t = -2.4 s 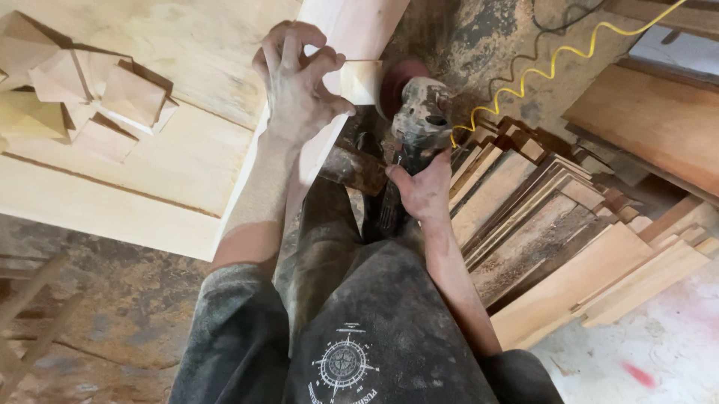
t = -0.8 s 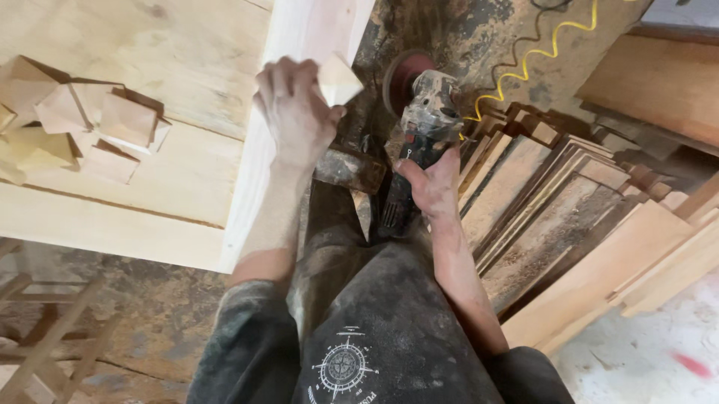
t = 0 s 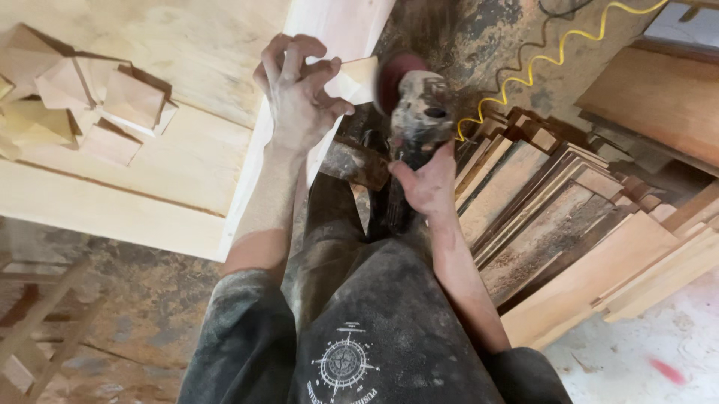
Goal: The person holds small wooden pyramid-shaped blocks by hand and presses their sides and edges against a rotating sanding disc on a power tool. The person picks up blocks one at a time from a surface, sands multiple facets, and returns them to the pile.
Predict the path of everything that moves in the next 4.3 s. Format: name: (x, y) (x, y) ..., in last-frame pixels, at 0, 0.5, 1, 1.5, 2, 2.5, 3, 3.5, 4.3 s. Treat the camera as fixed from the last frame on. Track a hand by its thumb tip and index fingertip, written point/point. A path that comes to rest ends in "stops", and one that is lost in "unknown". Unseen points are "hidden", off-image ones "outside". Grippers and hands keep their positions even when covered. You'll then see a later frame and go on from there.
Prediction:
angle grinder with sanding disc: (415, 130) (409, 126) (404, 130) (423, 163) (407, 159) (402, 163) (415, 141) (406, 138) (443, 131)
left hand: (358, 107)/(340, 66) (354, 111)/(337, 70) (353, 109)/(336, 69) (356, 105)/(349, 58) (341, 95)/(339, 68) (345, 93)/(341, 70) (342, 94)/(344, 60) (345, 95)/(345, 56) (319, 89)/(354, 51)
right hand: (393, 162)/(424, 126) (389, 161)/(423, 121) (388, 163)/(423, 123) (424, 180)/(406, 161) (414, 172)/(390, 158) (409, 172)/(384, 169) (418, 154)/(395, 148) (407, 151)/(382, 155) (444, 151)/(424, 134)

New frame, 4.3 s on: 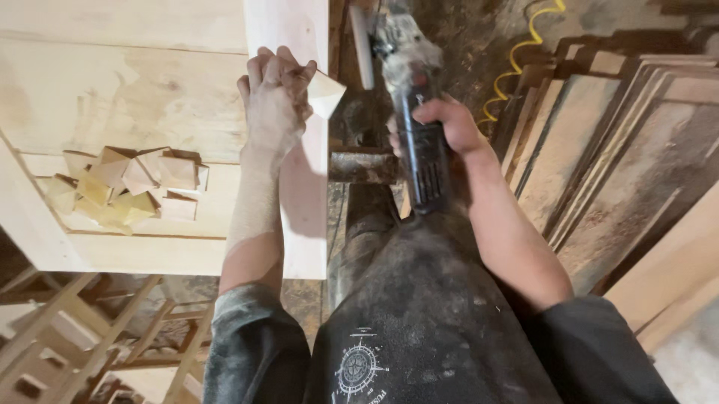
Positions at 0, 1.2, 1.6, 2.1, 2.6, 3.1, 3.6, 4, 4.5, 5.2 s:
angle grinder with sanding disc: (415, 97) (405, 137) (406, 146) (416, 109) (401, 121) (400, 123) (401, 123) (395, 117) (390, 119) (409, 120)
pale wooden pyramid block: (321, 93) (337, 103) (337, 103) (336, 95) (337, 96) (340, 95) (342, 93) (336, 93) (332, 97) (341, 94)
left hand: (302, 106)/(314, 62) (334, 120)/(331, 89) (337, 120)/(328, 89) (338, 116)/(322, 66) (346, 118)/(328, 79) (347, 118)/(327, 78) (347, 118)/(327, 81) (350, 114)/(325, 78) (347, 118)/(325, 79) (348, 120)/(325, 85)
right hand: (420, 114)/(401, 107) (411, 145)/(391, 154) (410, 153)/(393, 158) (408, 135)/(404, 109) (389, 158)/(411, 114) (388, 156)/(413, 117) (388, 156)/(416, 118) (382, 154)/(413, 112) (378, 155)/(403, 115) (396, 150)/(415, 118)

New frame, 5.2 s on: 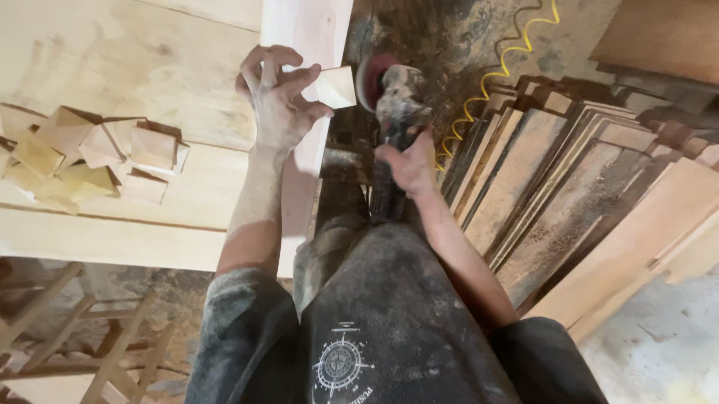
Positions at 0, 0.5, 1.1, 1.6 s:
angle grinder with sanding disc: (397, 123) (401, 149) (394, 157) (410, 155)
pale wooden pyramid block: (334, 88) (332, 90) (327, 93) (305, 91)
left hand: (337, 114)/(319, 77) (338, 111)/(321, 71) (318, 115)/(316, 77) (320, 115)/(285, 78)
right hand: (381, 150)/(402, 122) (408, 157)/(386, 155) (400, 160)/(380, 169) (415, 164)/(395, 163)

